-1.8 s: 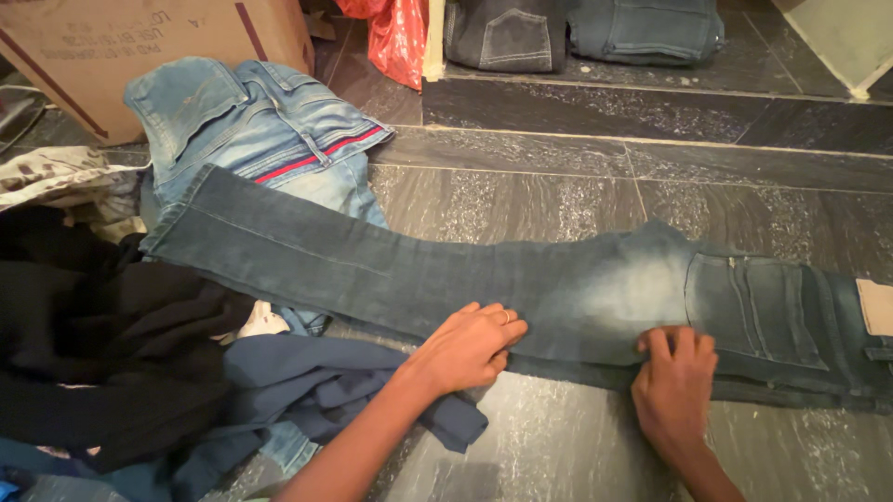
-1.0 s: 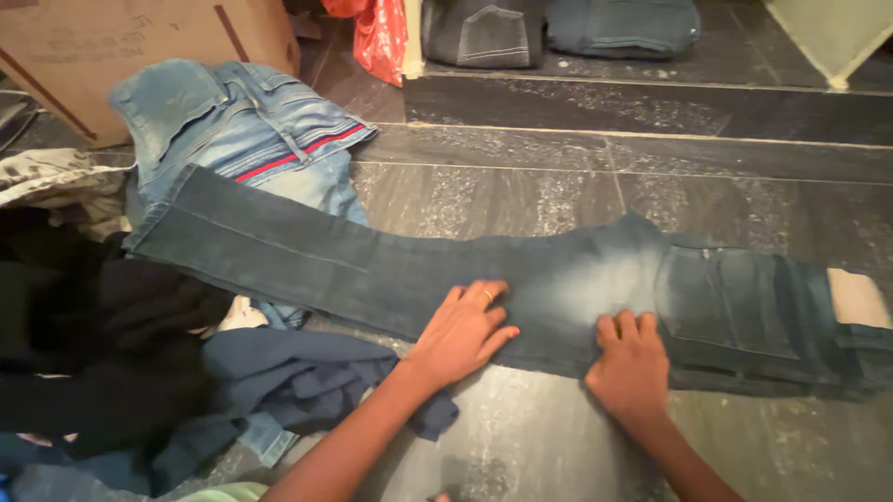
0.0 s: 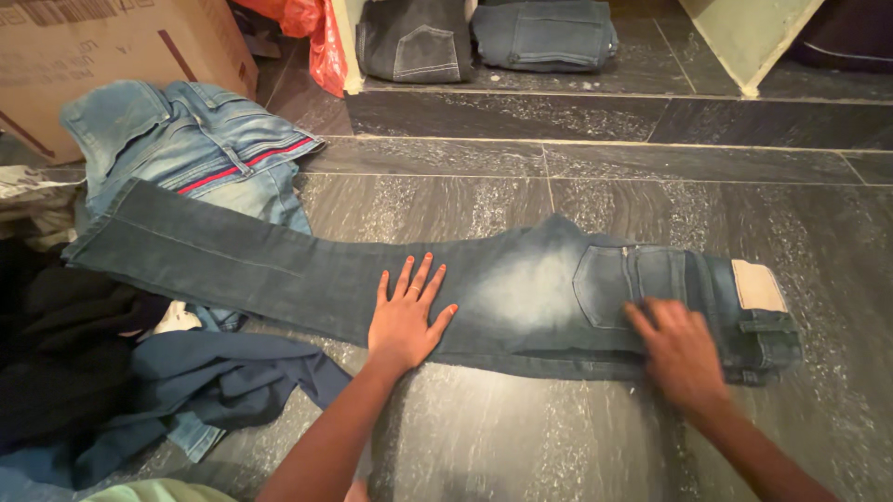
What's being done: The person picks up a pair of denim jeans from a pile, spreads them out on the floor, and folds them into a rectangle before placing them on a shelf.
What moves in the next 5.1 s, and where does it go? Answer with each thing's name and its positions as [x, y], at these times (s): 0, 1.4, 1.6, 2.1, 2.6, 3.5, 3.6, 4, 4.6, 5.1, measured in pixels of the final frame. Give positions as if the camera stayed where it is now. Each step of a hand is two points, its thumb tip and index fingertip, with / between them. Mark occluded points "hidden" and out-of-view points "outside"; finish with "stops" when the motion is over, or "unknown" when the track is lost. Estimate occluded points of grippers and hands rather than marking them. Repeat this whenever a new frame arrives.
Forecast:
dark blue faded jeans: [467, 296] [470, 299] [470, 299] [469, 298] [480, 299] [571, 318] [568, 316] [564, 317] [537, 310] [518, 314]
left hand: [452, 310]/[441, 266] [453, 310]/[444, 265] [452, 308]/[443, 264] [454, 307]/[445, 263] [459, 307]/[447, 264] [337, 309]/[333, 267] [314, 308]/[311, 269] [302, 282]/[285, 245] [268, 273]/[250, 242] [247, 270]/[251, 235]
right hand: [657, 348]/[630, 303] [703, 368]/[681, 311] [689, 385]/[678, 311] [507, 284]/[538, 253] [498, 292]/[528, 253] [643, 308]/[658, 271] [643, 308]/[657, 270] [648, 295]/[684, 275] [406, 276]/[446, 246] [317, 298]/[322, 258]

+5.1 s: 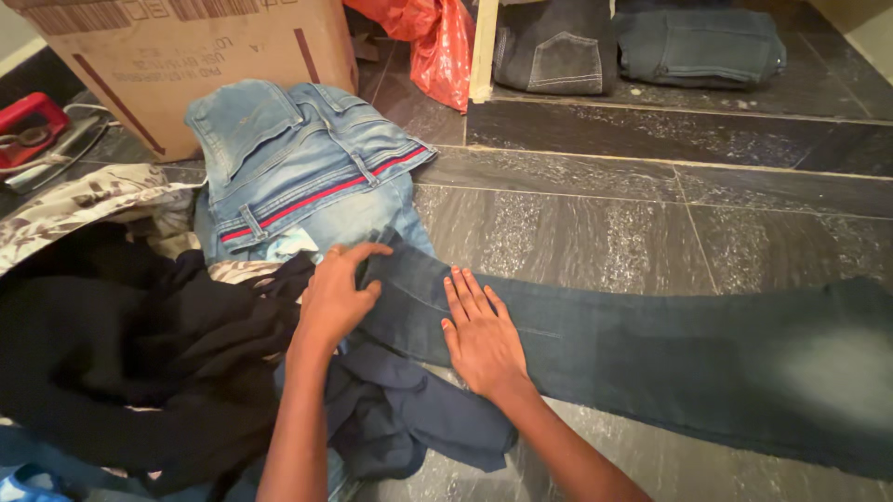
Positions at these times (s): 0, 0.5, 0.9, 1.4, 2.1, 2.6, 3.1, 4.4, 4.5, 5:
dark blue faded jeans: [712, 365] [730, 365] [731, 371] [733, 373] [733, 369] [732, 366] [735, 362] [717, 350] [714, 348] [697, 347]
left hand: [381, 288]/[386, 250] [497, 306]/[504, 264] [485, 309]/[477, 263] [514, 327]/[509, 279] [520, 330]/[510, 282] [508, 330]/[510, 286] [502, 313]/[508, 275] [490, 303]/[497, 235] [487, 297]/[494, 229] [506, 293]/[505, 227]
right hand: [446, 322]/[451, 278] [449, 344]/[458, 303] [447, 336]/[466, 293] [460, 358]/[486, 313] [570, 348]/[600, 302] [510, 310]/[523, 272] [510, 310]/[534, 273] [531, 296]/[539, 285] [519, 295]/[524, 282] [494, 330]/[501, 293]

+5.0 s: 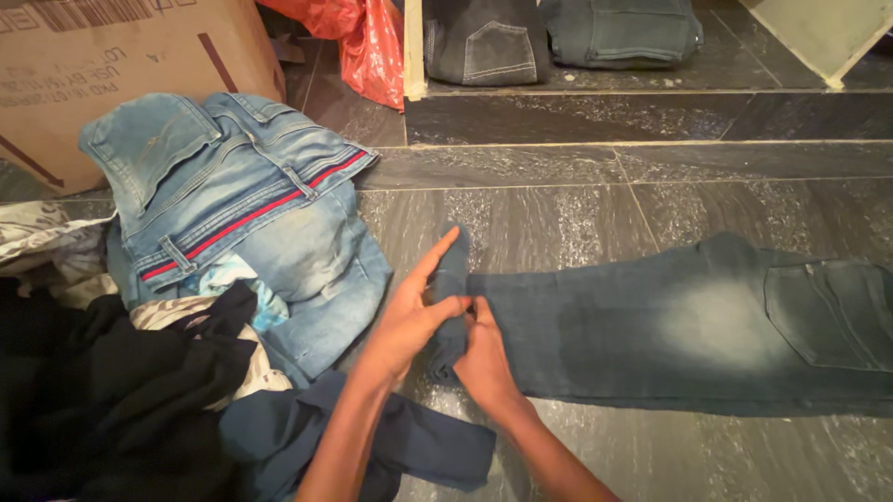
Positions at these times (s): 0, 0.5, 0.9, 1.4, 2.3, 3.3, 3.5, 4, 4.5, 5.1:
left hand: [462, 303]/[452, 232] [462, 291]/[446, 253] [456, 290]/[440, 251] [465, 298]/[451, 255] [485, 311]/[466, 264] [470, 316]/[464, 270] [463, 314]/[454, 270] [459, 323]/[446, 279] [459, 327]/[446, 283] [455, 302]/[447, 257]
right hand: [455, 338]/[458, 299] [459, 336]/[460, 309] [447, 333]/[450, 306] [451, 366]/[453, 341] [543, 320]/[540, 279] [477, 312]/[499, 268] [471, 302]/[496, 259] [463, 296]/[493, 253] stops

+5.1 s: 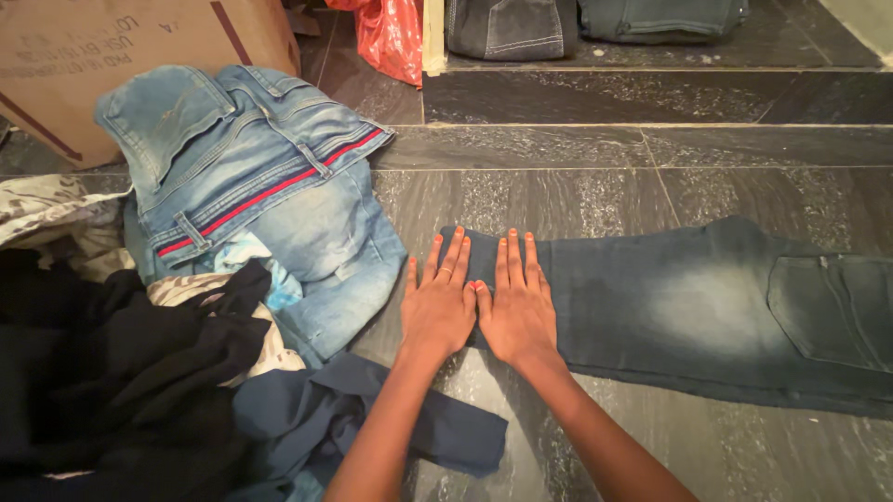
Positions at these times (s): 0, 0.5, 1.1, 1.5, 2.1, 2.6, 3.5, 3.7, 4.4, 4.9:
dark blue faded jeans: [681, 310] [683, 313] [688, 312] [689, 312] [661, 310] [669, 309] [668, 311] [671, 310] [675, 316] [671, 318]
left hand: [470, 286]/[462, 240] [472, 313]/[451, 274] [472, 296]/[456, 233] [498, 289]/[488, 212] [530, 270]/[519, 228] [533, 287]/[528, 239] [532, 285]/[523, 238] [539, 294]/[536, 251] [549, 301]/[538, 261] [559, 307]/[540, 262]
right hand: [478, 282]/[507, 239] [479, 284]/[509, 239] [483, 281]/[514, 240] [505, 276]/[524, 247] [500, 305]/[496, 284] [523, 293]/[508, 272] [516, 336]/[513, 307] [516, 349]/[513, 316] [522, 377]/[509, 350] [518, 390]/[509, 356]

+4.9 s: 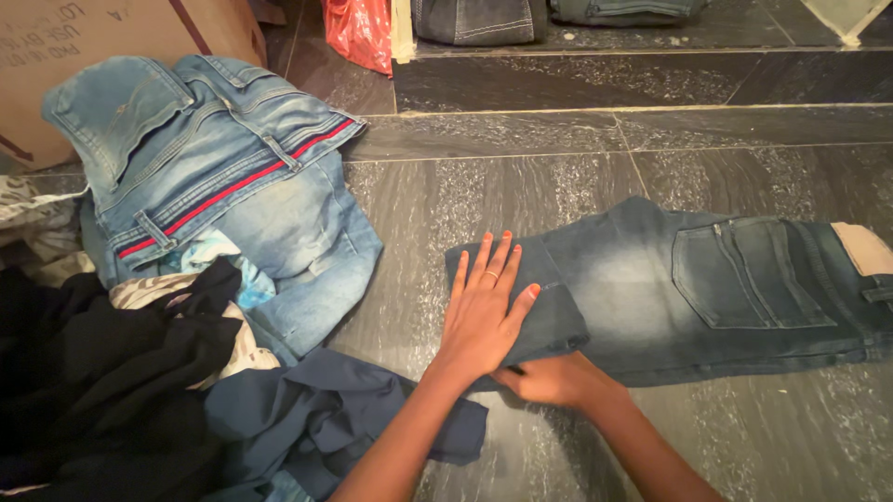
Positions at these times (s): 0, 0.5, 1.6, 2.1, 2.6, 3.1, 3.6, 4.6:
dark blue faded jeans: [642, 296] [641, 297] [620, 270] [595, 251] [597, 263] [605, 271] [612, 279] [635, 279]
left hand: [533, 289]/[514, 245] [539, 297]/[518, 248] [545, 312]/[512, 241] [530, 301]/[511, 249] [539, 315]/[523, 280] [570, 333]/[548, 312] [593, 350]/[565, 329] [587, 332]/[558, 330]
right hand: [496, 374]/[487, 340] [537, 417]/[527, 372] [584, 267]/[638, 233] [565, 251]/[585, 195] [572, 270]/[582, 212] [584, 282]/[582, 220] [580, 291]/[581, 250] [636, 363]/[640, 309]

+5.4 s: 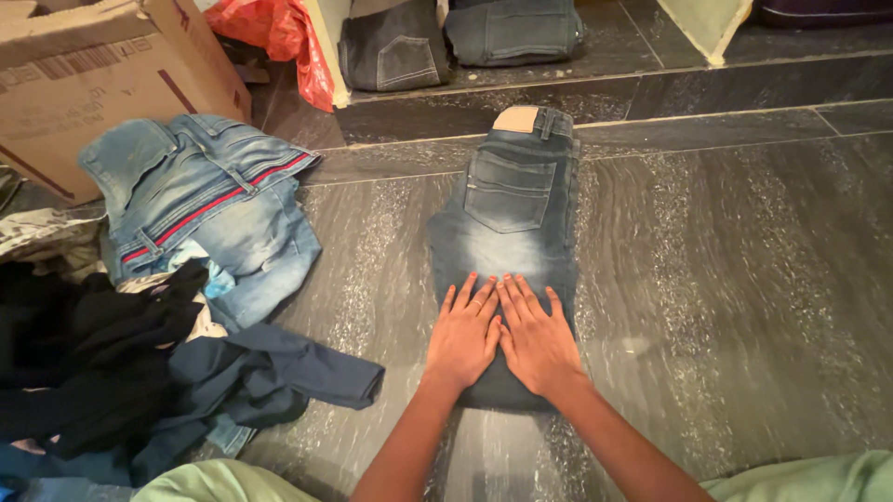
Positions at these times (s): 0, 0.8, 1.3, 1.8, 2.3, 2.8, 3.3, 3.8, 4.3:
dark blue faded jeans: [505, 262] [509, 264] [507, 265] [504, 271] [494, 268] [486, 267] [482, 266] [476, 255] [480, 255]
left hand: [497, 318]/[496, 286] [475, 332]/[486, 302] [436, 334]/[486, 304] [444, 360]/[484, 312] [468, 338]/[448, 348] [447, 300]/[435, 333] [461, 312]/[436, 331] [457, 304]/[429, 302] [432, 289]/[428, 303]
right hand: [502, 327]/[503, 283] [571, 349]/[512, 314] [580, 366]/[511, 313] [585, 389]/[513, 314] [566, 324]/[557, 326] [544, 301]/[562, 304] [530, 287]/[559, 312] [530, 278]/[556, 308] [540, 278]/[555, 308]

